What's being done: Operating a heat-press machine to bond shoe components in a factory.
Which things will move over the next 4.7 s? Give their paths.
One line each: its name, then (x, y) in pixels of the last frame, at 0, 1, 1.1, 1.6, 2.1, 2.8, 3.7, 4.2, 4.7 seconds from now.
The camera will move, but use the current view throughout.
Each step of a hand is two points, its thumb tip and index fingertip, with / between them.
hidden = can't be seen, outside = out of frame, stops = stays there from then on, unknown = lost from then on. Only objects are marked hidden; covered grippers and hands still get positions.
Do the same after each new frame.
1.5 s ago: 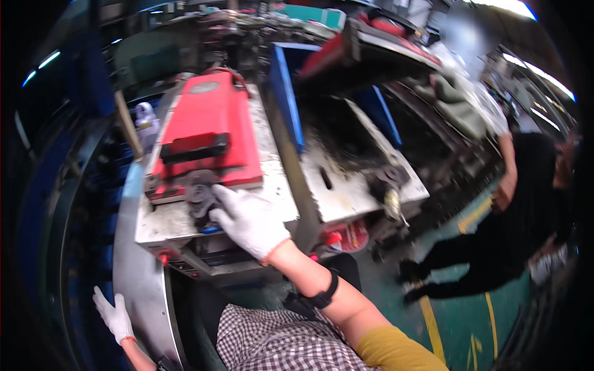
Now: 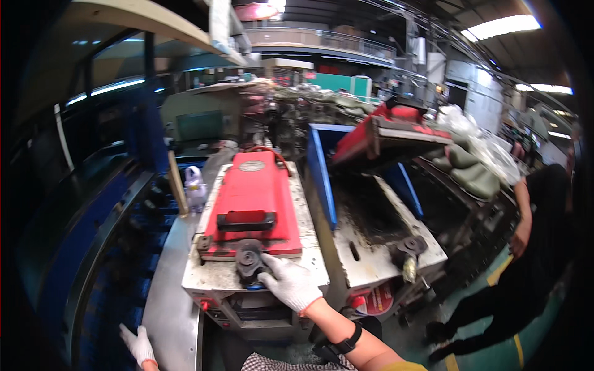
black shoe on a green last: hidden hidden hidden hidden hidden hidden hidden (89, 361) (106, 370)
left hand: (140, 329)/(120, 324) (152, 334)/(133, 327) (156, 335)/(135, 326) (156, 339)/(135, 329) (152, 334)/(135, 329) (154, 335)/(136, 332) (109, 352)/(92, 353) (88, 359)/(94, 370) (92, 364)/(97, 361)
right hand: (261, 275)/(265, 254) (257, 275)/(262, 256) (257, 274)/(261, 255) (259, 277)/(263, 257) (261, 276)/(265, 256) (260, 277)/(262, 257) (276, 270)/(276, 251) (295, 257)/(292, 243) (264, 273)/(269, 254)

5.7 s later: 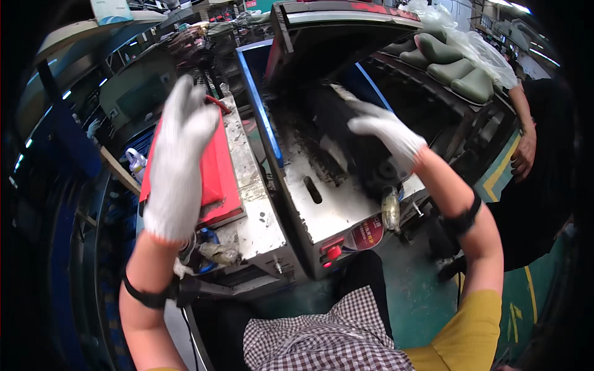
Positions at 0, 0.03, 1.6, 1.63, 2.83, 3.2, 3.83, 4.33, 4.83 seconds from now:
red press lid with black handle: (334, 39) (334, 39) (328, 106) stops
metal cam latch with taped lever: (388, 174) (388, 174) (385, 170) (386, 171) (406, 166) stops
left hand: (211, 107)/(191, 85) (219, 84)/(195, 67) (345, 148)/(364, 125) (345, 148)/(364, 125) (267, 184)/(273, 149) (184, 204)/(174, 200) (191, 198)/(180, 202) stops
right hand: (351, 123)/(345, 107) (349, 115)/(346, 101) (384, 219)/(374, 207) (389, 218)/(380, 205) (347, 144)/(352, 133) (339, 144)/(355, 136) stops

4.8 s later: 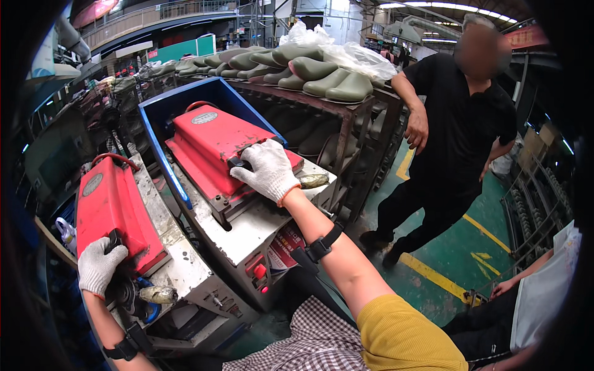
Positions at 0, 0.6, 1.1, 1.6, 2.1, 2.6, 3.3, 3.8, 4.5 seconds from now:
red press lid with black handle: (113, 215) (113, 215) (113, 215) (113, 215) (113, 215) (99, 240) (74, 194) (61, 170) (61, 170)
black shoe on a green last: hidden hidden hidden hidden hidden hidden (102, 251) (109, 235) (96, 355)
left hand: (122, 251)/(114, 257) (121, 251)/(113, 256) (123, 252)/(114, 256) (121, 249)/(113, 256) (129, 250)/(118, 250) (126, 248)/(123, 253) (59, 184)/(56, 156) (67, 255)/(48, 232) (91, 356)/(93, 357)
right hand: (236, 173)/(248, 164) (235, 174)/(247, 164) (235, 172)/(247, 162) (236, 172)/(248, 162) (239, 168)/(247, 157) (156, 307)/(145, 289) (130, 268)/(129, 263) (100, 230)/(106, 221) (165, 271)/(158, 242)

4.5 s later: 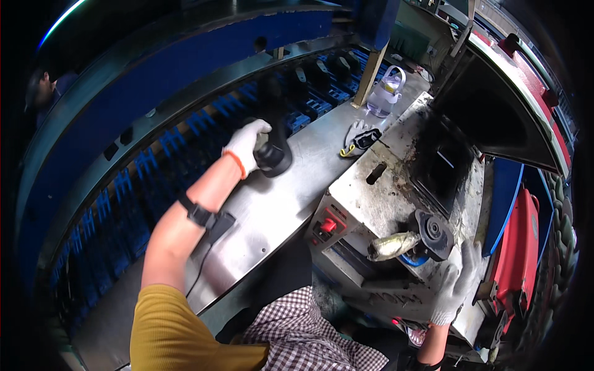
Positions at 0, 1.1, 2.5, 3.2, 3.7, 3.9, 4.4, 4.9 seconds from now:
black shoe on a green last: hidden hidden hidden hidden hidden hidden (102, 194) (141, 207)
left hand: (267, 128)/(267, 130) (268, 191)/(266, 169) (247, 181)/(246, 164) (254, 183)/(252, 170) (252, 186)/(252, 173) (248, 184)/(247, 173) (117, 194)/(104, 194) (126, 218)/(135, 208)
right hand: (452, 265)/(468, 245) (438, 262)/(448, 248) (429, 250)/(438, 240) (431, 254)/(441, 242) (433, 253)/(442, 238) (438, 255)/(446, 242) (441, 257)/(450, 245) (451, 252)/(458, 238)

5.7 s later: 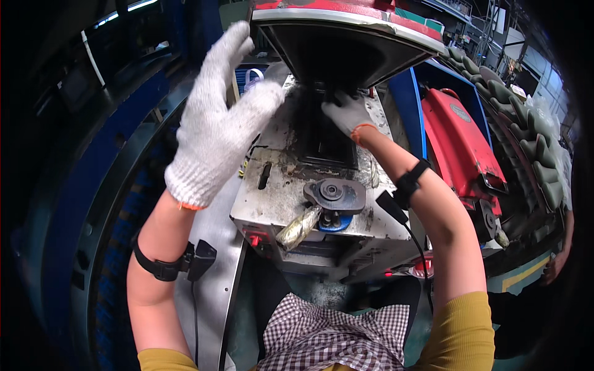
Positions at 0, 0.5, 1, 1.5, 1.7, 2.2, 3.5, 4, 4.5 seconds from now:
red press lid with black handle: (345, 39) (349, 33) (350, 54) (335, 119) (339, 118) (329, 111) stops
red press lid with black handle: (461, 144) (461, 144) (461, 144) (461, 144) (461, 144) (461, 144) (481, 88) (477, 89) (477, 89)
black shoe on a green last: hidden hidden hidden hidden hidden hidden (448, 148) (475, 178) (261, 221)
black shoe on a green last: (336, 107) (327, 117) (334, 120) hidden hidden hidden hidden hidden hidden
left hand: (276, 92)/(238, 29) outside (363, 12)/(352, 0) (337, 156)/(340, 145) (338, 155)/(342, 145) (338, 159)/(339, 144) (501, 86)/(505, 65) (476, 138)/(453, 114) (249, 249)/(262, 226)
right hand: (323, 106)/(338, 92) (314, 121)/(326, 108) (344, 123)/(347, 111) (305, 249)/(278, 250) (306, 231)/(270, 221) (446, 237)/(427, 215) (444, 175)/(455, 153) (496, 179)/(477, 181) (350, 235)/(350, 195)

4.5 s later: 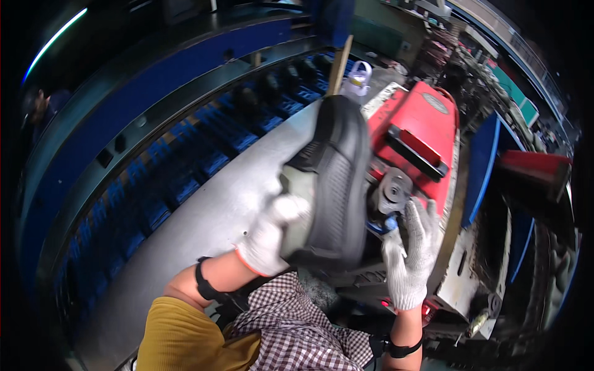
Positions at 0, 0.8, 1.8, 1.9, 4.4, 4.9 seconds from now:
black shoe on a green last: (329, 184) (219, 111) hidden hidden hidden hidden
left hand: (306, 202)/(326, 190) (231, 123)/(209, 118) (432, 183)/(416, 167) (430, 182)/(414, 166) (437, 185)/(426, 161) (415, 167)/(401, 153)
right hand: (388, 242)/(409, 205) (400, 228)/(404, 210) (390, 217)/(405, 198) (388, 215)/(403, 197) (403, 212)/(416, 192) (382, 206)/(388, 202)

